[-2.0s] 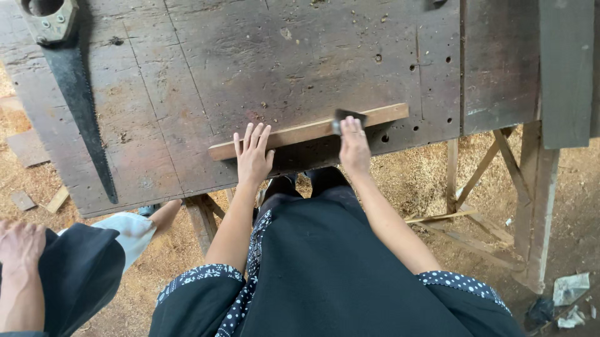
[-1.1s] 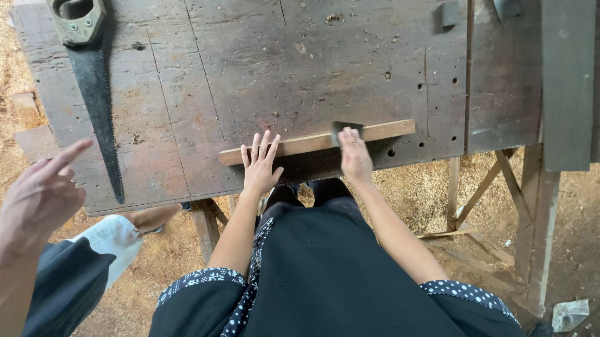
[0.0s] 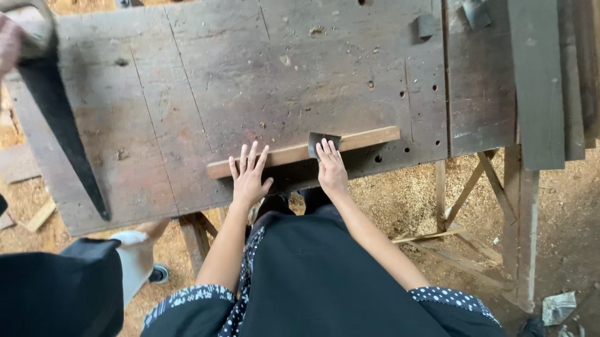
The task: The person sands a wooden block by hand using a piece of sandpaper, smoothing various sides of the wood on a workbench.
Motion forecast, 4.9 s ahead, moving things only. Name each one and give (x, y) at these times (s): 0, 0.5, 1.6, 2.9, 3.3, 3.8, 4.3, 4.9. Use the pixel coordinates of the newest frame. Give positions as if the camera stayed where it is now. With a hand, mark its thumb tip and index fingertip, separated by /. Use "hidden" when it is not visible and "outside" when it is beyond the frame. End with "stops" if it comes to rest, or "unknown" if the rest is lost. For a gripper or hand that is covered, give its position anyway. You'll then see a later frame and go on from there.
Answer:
long wooden block: (304, 152) (303, 150) (294, 134) (291, 136) (288, 135) (301, 130) stops
dark sandpaper piece: (324, 144) (345, 138) (304, 131) (294, 141) (329, 125) (290, 130) (269, 131) (289, 134)
left hand: (271, 182)/(266, 147) (267, 177)/(265, 146) (256, 149)/(252, 134) (249, 162)/(250, 138) (248, 161)/(248, 137) (245, 152)/(242, 129) stops
right hand: (322, 160)/(318, 144) (340, 148)/(337, 135) (305, 146)/(299, 133) (295, 154)/(290, 143) (328, 138)/(326, 124) (291, 144)/(285, 130) (277, 149)/(268, 136) (297, 141)/(289, 132)

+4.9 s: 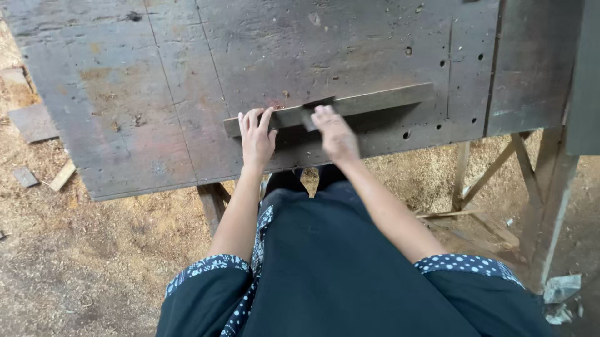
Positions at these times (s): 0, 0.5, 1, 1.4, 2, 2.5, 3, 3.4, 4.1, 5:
dark sandpaper piece: (319, 112) (324, 108) (343, 108) (309, 121) (354, 105) (356, 101) (340, 104) (383, 98) (321, 111) (343, 99)
right hand: (327, 121)/(318, 110) (331, 119)/(323, 106) (348, 121)/(340, 110) (318, 133)/(308, 122) (355, 116)/(348, 105) (351, 115)/(346, 102) (336, 119)/(330, 105) (371, 109)/(367, 97) (324, 124)/(315, 116) (342, 112)/(338, 99)

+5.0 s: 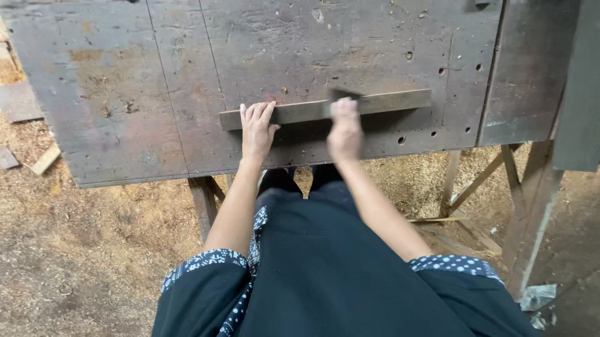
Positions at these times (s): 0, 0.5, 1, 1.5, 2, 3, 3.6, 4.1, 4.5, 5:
long wooden block: (325, 110) (321, 110) (323, 111) (321, 112) (325, 112) (326, 113) (337, 114) (336, 109) (330, 108) (331, 104)
dark sandpaper piece: (342, 101) (326, 101) (360, 102) (336, 110) (301, 114) (306, 121) (288, 120) (285, 114) (288, 108) (286, 113)
left hand: (276, 127)/(273, 103) (271, 129)/(268, 105) (274, 131)/(270, 107) (272, 132)/(268, 108) (275, 133)/(271, 108) (276, 133)/(273, 109) (266, 134)/(266, 111) (260, 129)/(254, 105) stops
right hand: (341, 114)/(337, 101) (325, 113)/(319, 99) (359, 109)/(357, 99) (340, 123)/(335, 108) (305, 131)/(296, 116) (319, 131)/(310, 123) (297, 134)/(285, 122) (300, 128)/(288, 118) stops

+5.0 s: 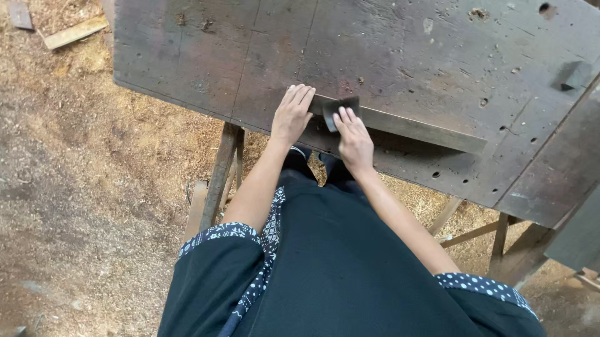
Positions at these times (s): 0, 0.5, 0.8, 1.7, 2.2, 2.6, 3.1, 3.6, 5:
long wooden block: (387, 123) (385, 123) (379, 126) (379, 123) (377, 124) (372, 117) (375, 119) (377, 118) (373, 122)
dark sandpaper piece: (340, 111) (416, 130) (361, 126) (394, 127) (396, 127) (383, 123) (369, 120) (364, 115) (400, 125)
left hand: (309, 115)/(312, 89) (310, 119)/(316, 91) (310, 123)/(322, 100) (309, 126)/(317, 101) (307, 126)/(316, 102) (307, 125)/(318, 91) (307, 126)/(320, 92) (310, 130)/(321, 91) (318, 123)/(321, 100)
right hand: (348, 131)/(337, 114) (407, 145)/(405, 128) (360, 143)/(356, 128) (389, 141)/(389, 131) (392, 141)/(392, 127) (384, 138)/(384, 125) (368, 132)/(366, 120) (364, 131)/(358, 122) (392, 133)/(400, 121)

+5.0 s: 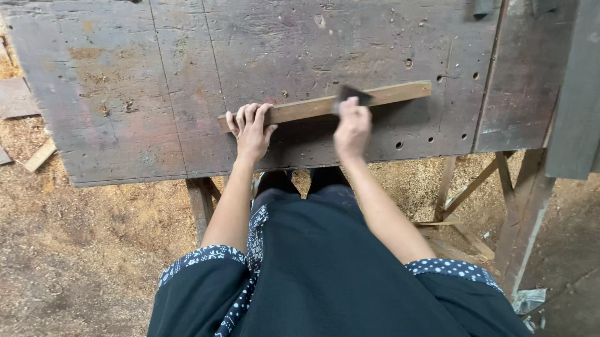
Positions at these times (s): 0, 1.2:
dark sandpaper piece: (351, 99) (340, 134)
left hand: (276, 128)/(269, 107) (262, 131)/(267, 108)
right hand: (346, 109)/(349, 95) (335, 144)/(344, 122)

